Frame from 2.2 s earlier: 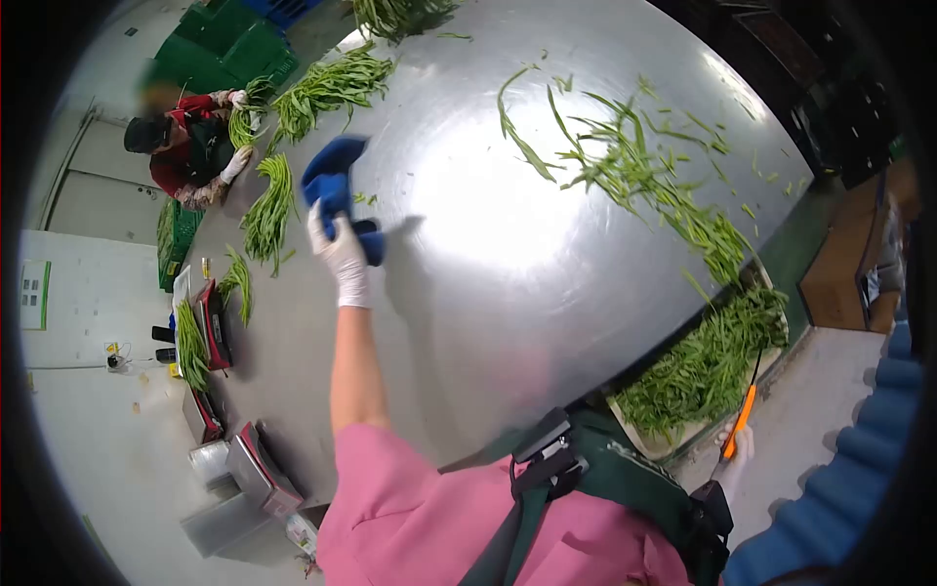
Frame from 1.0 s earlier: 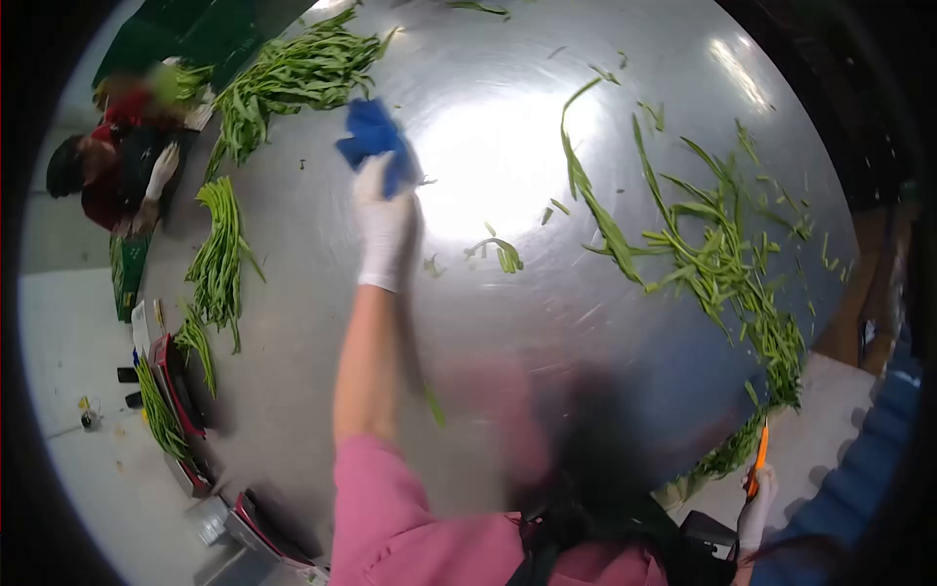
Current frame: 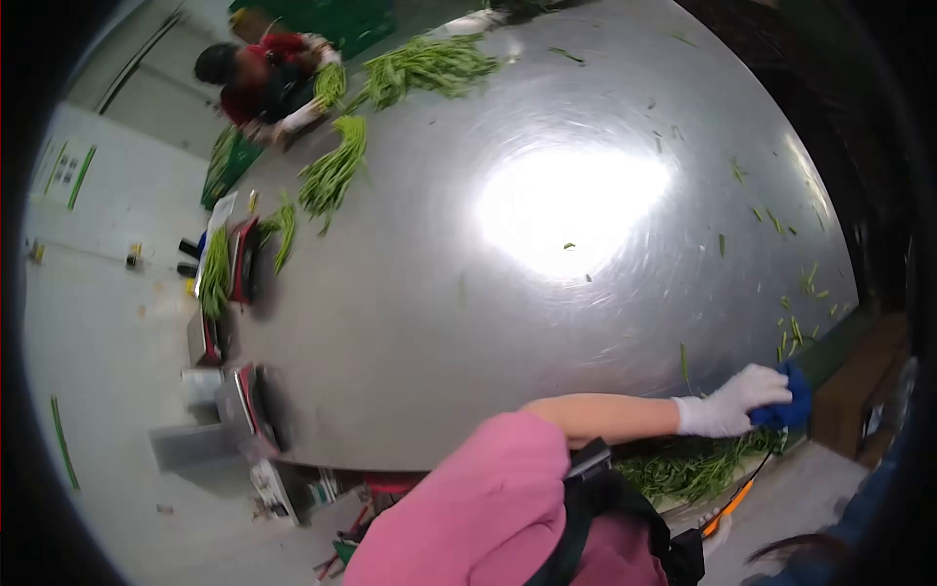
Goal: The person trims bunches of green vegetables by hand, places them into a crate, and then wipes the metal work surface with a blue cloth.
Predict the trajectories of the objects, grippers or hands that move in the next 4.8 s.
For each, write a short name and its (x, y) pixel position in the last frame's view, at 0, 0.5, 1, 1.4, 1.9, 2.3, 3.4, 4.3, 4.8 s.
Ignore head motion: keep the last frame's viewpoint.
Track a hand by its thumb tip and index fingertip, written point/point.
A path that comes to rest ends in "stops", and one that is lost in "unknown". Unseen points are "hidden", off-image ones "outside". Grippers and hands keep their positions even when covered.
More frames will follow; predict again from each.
blue cloth: (788, 398) (411, 266) (740, 439) (710, 243) (539, 103) (762, 159) (794, 317) (686, 374) (676, 361)
orange utility knife: (731, 505) (737, 497) (733, 527) (775, 497) (839, 327) (834, 320) (757, 531) (589, 341) (438, 344)
left hand: (755, 413)/(779, 398) (448, 271)/(423, 256) (711, 445)/(735, 435) (686, 255)/(692, 216) (546, 92)/(533, 76) (765, 186)/(774, 172) (770, 336)/(781, 333) (620, 374)/(630, 357) (426, 350)/(451, 364)
right hand: (730, 513)/(726, 505) (733, 510)/(729, 502) (734, 530)/(734, 521) (760, 506)/(763, 495) (827, 331)/(831, 322) (822, 318)/(827, 311) (745, 527)/(742, 519) (619, 382)/(611, 353) (651, 361)/(684, 326)

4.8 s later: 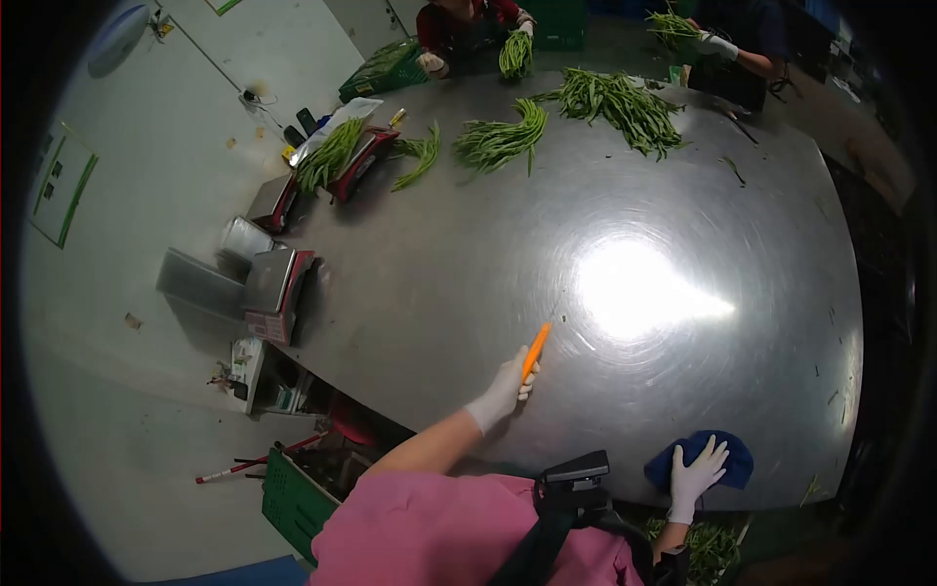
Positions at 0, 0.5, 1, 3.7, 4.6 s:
blue cloth: (700, 461) (702, 461) (579, 408) (626, 498) (517, 453)
left hand: (525, 344)/(538, 368) (534, 339)/(544, 356) (528, 329)/(537, 363) (470, 369)/(443, 349) (465, 369)/(438, 349)
right hand: (682, 452)/(719, 438) (699, 460)/(716, 451) (557, 448)/(560, 423) (601, 509)/(607, 504) (499, 477)/(506, 454)

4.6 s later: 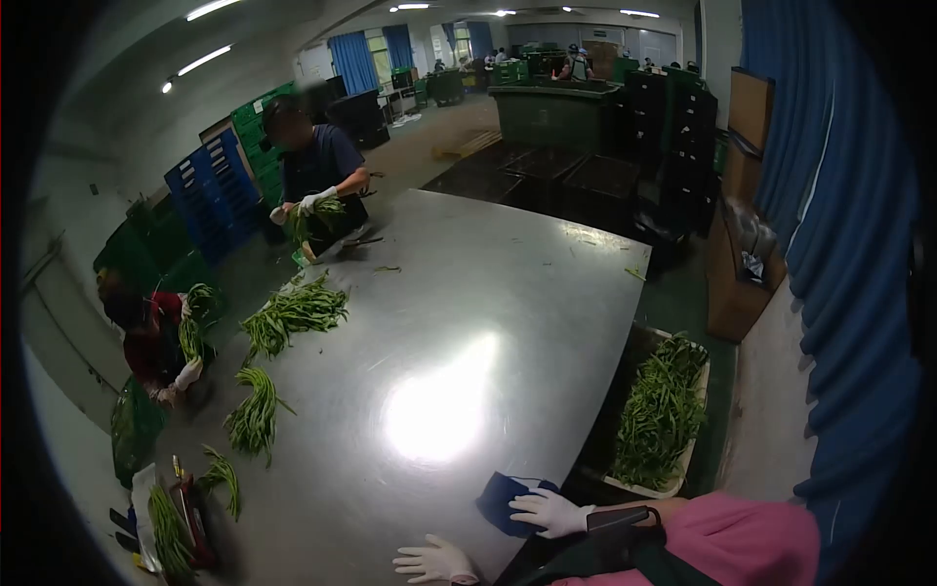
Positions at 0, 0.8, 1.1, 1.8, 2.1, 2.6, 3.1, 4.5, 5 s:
blue cloth: (512, 504) (513, 502) (519, 502) (705, 441) (694, 515) (485, 500) (433, 303) (603, 256) (622, 250)
left hand: (424, 535)/(396, 550) (432, 541)/(401, 549) (431, 539)/(402, 548) (434, 535)/(401, 545) (439, 534)/(407, 544) (432, 499)/(407, 505) (452, 414)/(425, 415) (450, 421)/(423, 420) (455, 416)/(429, 414)
right hand: (537, 529)/(513, 516) (532, 532)/(513, 515) (530, 534)/(516, 517) (709, 438)/(717, 421) (702, 507)/(709, 490) (495, 526)/(483, 517) (429, 310)/(424, 302) (600, 268)/(598, 253) (614, 258)/(616, 247)

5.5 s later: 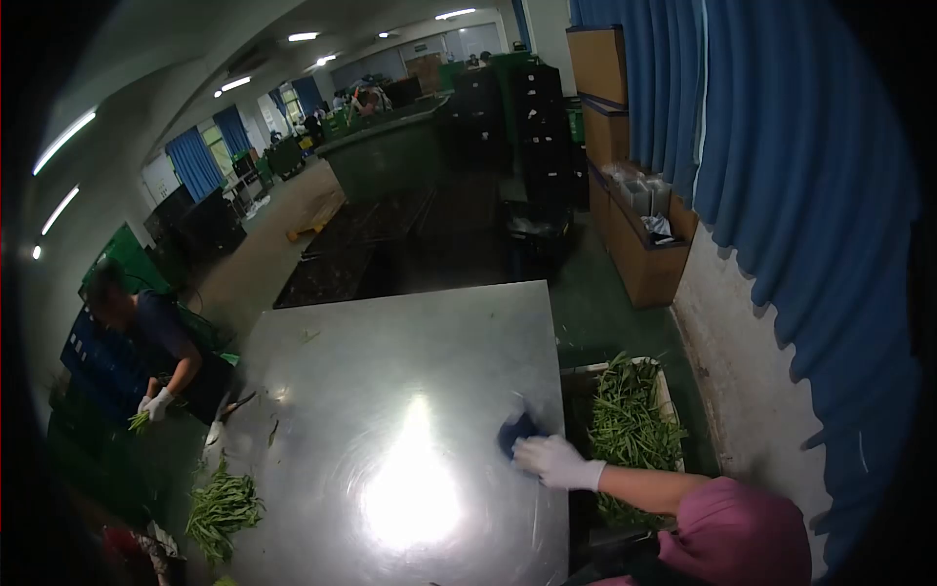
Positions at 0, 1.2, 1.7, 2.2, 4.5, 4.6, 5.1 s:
blue cloth: (518, 435) outside hidden hidden (671, 429) (731, 424) outside
right hand: (543, 468)/(526, 456) outside unknown

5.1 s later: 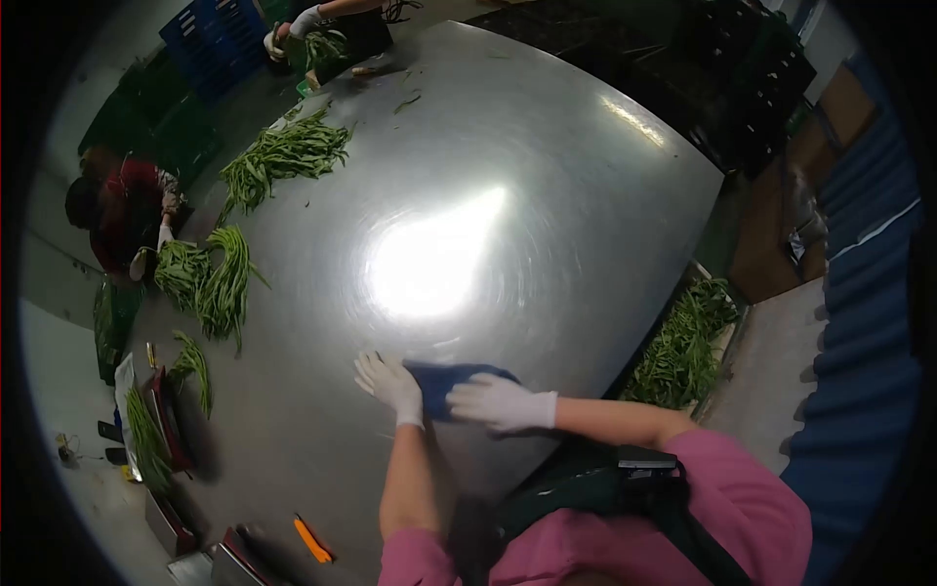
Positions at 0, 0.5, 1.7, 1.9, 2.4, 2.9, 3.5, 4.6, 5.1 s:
blue cloth: (451, 390) (362, 178) (700, 146) (519, 139) (619, 104) (665, 153) (719, 228) (322, 456) (470, 348)
left hand: (390, 356)/(370, 351) (394, 353)/(369, 345) (397, 346)/(375, 338) (397, 342)/(374, 335) (397, 342)/(372, 333) (398, 352)/(370, 344) (394, 351)/(365, 346) (363, 482)/(324, 471) (498, 381)/(489, 366)
right hand: (484, 423)/(456, 409) (368, 201)/(363, 179) (692, 160)/(694, 141) (525, 163)/(513, 154) (613, 108)/(619, 101) (736, 209)/(743, 205) (699, 237)/(702, 230) (616, 486)/(619, 465) (643, 505)/(650, 484)

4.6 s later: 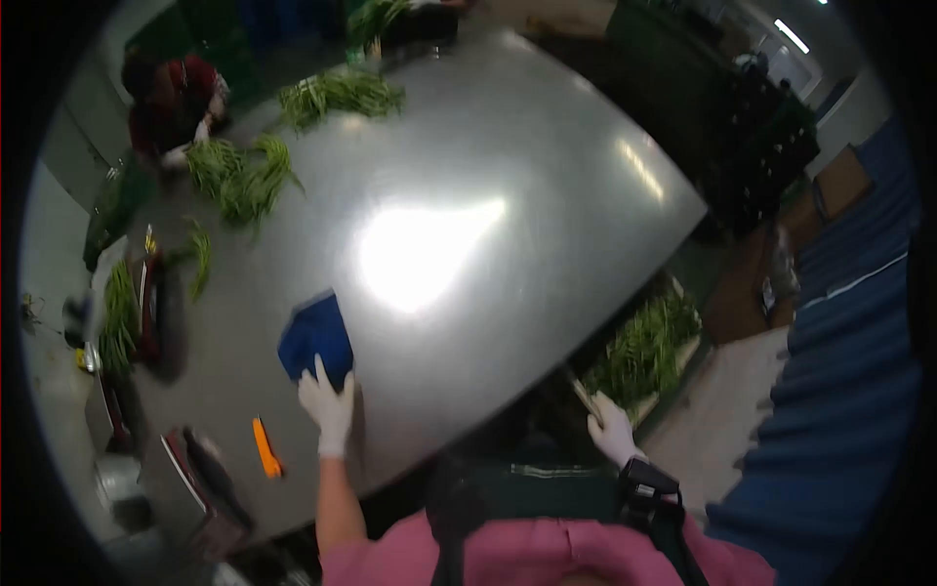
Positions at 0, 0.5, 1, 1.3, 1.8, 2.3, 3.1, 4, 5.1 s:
blue cloth: (316, 341) (503, 267) (559, 305) (338, 359) (332, 382) (330, 428) (327, 388) (338, 390) (384, 437)
left hand: (349, 379)/(313, 357) (499, 302)/(495, 286) (528, 315)/(514, 304) (337, 365)/(318, 374) (359, 357)/(329, 341) (386, 428)/(358, 406) (359, 371)/(340, 356) (357, 372)/(342, 361) (509, 381)/(501, 354)
right hand: (591, 419)/(596, 397) (613, 451)/(619, 433) (618, 437)/(623, 422) (606, 434)/(609, 419) (560, 425)/(562, 408) (522, 414)/(524, 397) (518, 432)/(518, 415) (532, 444)/(533, 428) (619, 474)/(615, 475)

